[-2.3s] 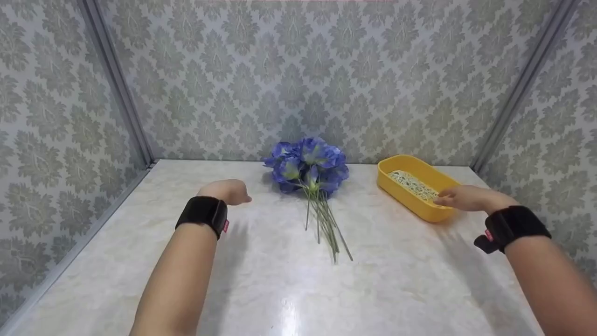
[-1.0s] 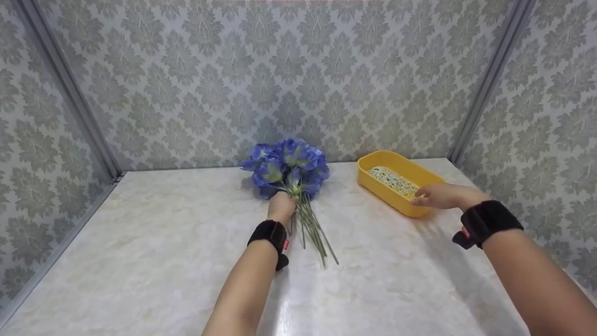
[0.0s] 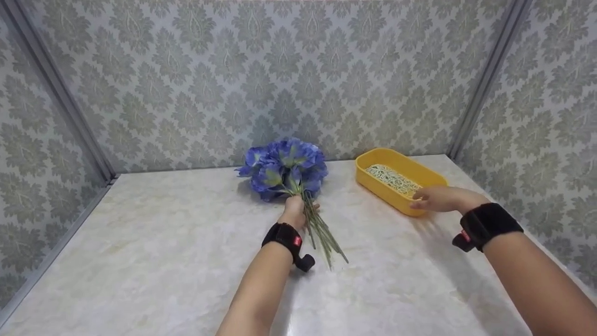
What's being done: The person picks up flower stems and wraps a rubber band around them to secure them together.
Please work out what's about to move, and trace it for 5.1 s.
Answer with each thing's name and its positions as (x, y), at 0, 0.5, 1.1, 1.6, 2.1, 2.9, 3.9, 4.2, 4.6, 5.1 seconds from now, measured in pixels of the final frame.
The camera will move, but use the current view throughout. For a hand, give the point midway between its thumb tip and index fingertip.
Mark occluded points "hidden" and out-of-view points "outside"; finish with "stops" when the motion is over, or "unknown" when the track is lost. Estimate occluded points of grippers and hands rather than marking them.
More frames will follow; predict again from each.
bunch of blue artificial flowers: (293, 183) (289, 186) (294, 170) (302, 159) (312, 152) (310, 154) (316, 146) (315, 147) (314, 152) (311, 154)
left hand: (296, 192) (299, 195) (307, 181) (317, 171) (324, 169) (326, 175) (324, 165) (322, 167) (321, 172) (320, 176)
right hand: (405, 202) (395, 201) (365, 189) (329, 186) (321, 192) (326, 200) (325, 191) (323, 196) (318, 202) (317, 203)

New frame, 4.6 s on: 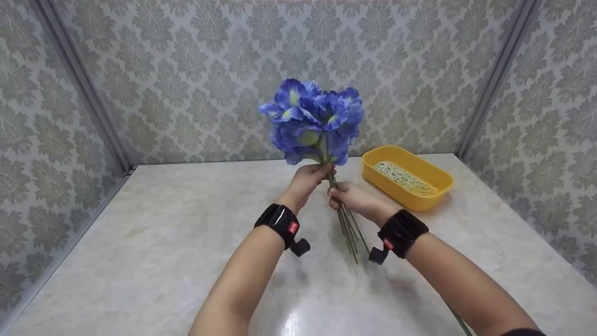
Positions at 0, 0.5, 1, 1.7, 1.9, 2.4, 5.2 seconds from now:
bunch of blue artificial flowers: (322, 146) (319, 148) (318, 152) (297, 152) (293, 151) (292, 154) (285, 158)
left hand: (328, 166) (327, 169) (327, 171) (310, 169) (305, 166) (303, 170) (297, 173)
right hand: (325, 194) (324, 195) (322, 196) (365, 168) (379, 169) (412, 183) unknown

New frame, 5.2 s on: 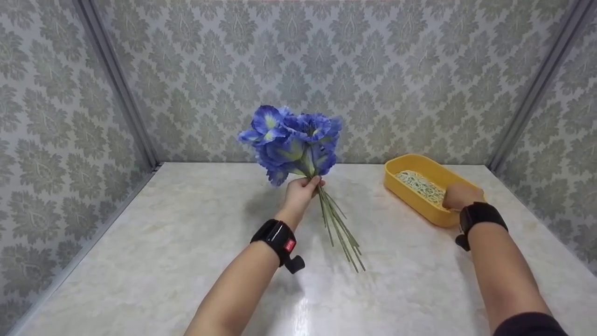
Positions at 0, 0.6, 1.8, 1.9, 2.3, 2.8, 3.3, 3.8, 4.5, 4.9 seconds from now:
bunch of blue artificial flowers: (304, 162) (304, 160) (303, 161) (301, 161) (302, 160) (303, 161) (308, 162) (314, 162) stops
pale rubber band: hidden (451, 187) (387, 192) (385, 195) (356, 214) (351, 213) (346, 213) (345, 208) (338, 192) (343, 187)
left hand: (316, 178) (315, 176) (314, 177) (314, 176) (314, 175) (316, 176) (319, 178) (323, 179) (328, 181) (328, 177)

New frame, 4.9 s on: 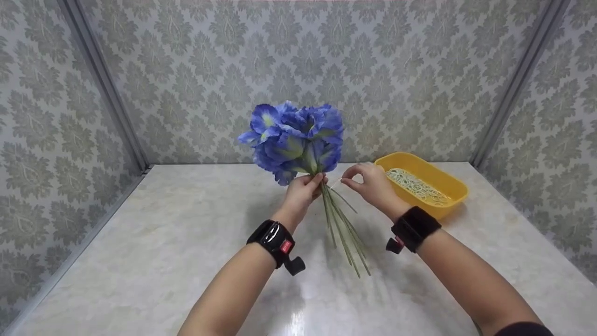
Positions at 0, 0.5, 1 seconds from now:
bunch of blue artificial flowers: (309, 158) (305, 155) (286, 148)
left hand: (320, 175) (320, 166) (311, 153)
right hand: (337, 179) (348, 179) (327, 186)

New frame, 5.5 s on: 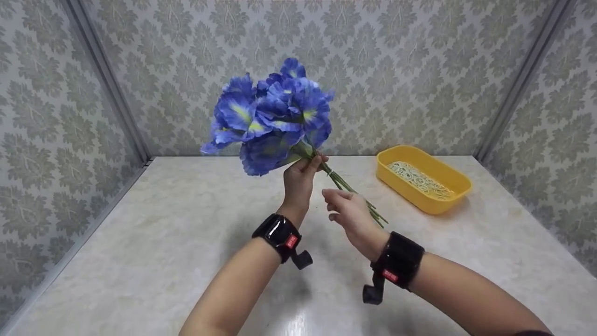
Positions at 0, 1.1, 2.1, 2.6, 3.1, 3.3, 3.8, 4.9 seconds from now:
bunch of blue artificial flowers: (293, 135) (311, 138) (290, 132) (292, 131) (298, 129) (308, 132) (319, 141) (316, 150)
pale rubber band: (329, 175) (336, 188) (342, 196) (344, 200) (346, 200) (345, 201) (339, 196) (333, 194)
left hand: (319, 156) (323, 164) (312, 157) (310, 159) (315, 160) (320, 161) (328, 170) (325, 172)
right hand: (316, 192) (349, 192) (348, 206) (346, 207) (346, 205) (346, 199) (345, 182) (330, 192)

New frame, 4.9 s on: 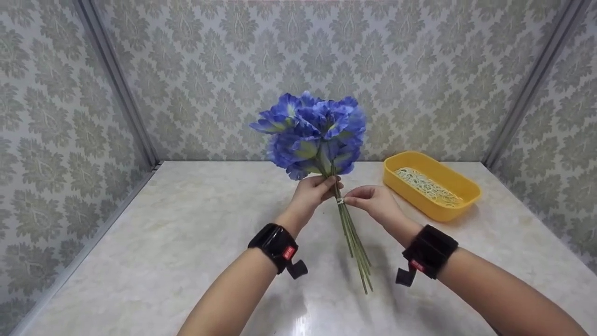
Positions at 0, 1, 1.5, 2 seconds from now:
bunch of blue artificial flowers: (325, 156) (312, 167) (310, 182) (323, 183)
pale rubber band: (340, 201) (322, 206) (317, 215) (325, 215)
left hand: (333, 179) (316, 187) (314, 200) (321, 203)
right hand: (338, 198) (348, 194) (386, 186) (388, 191)

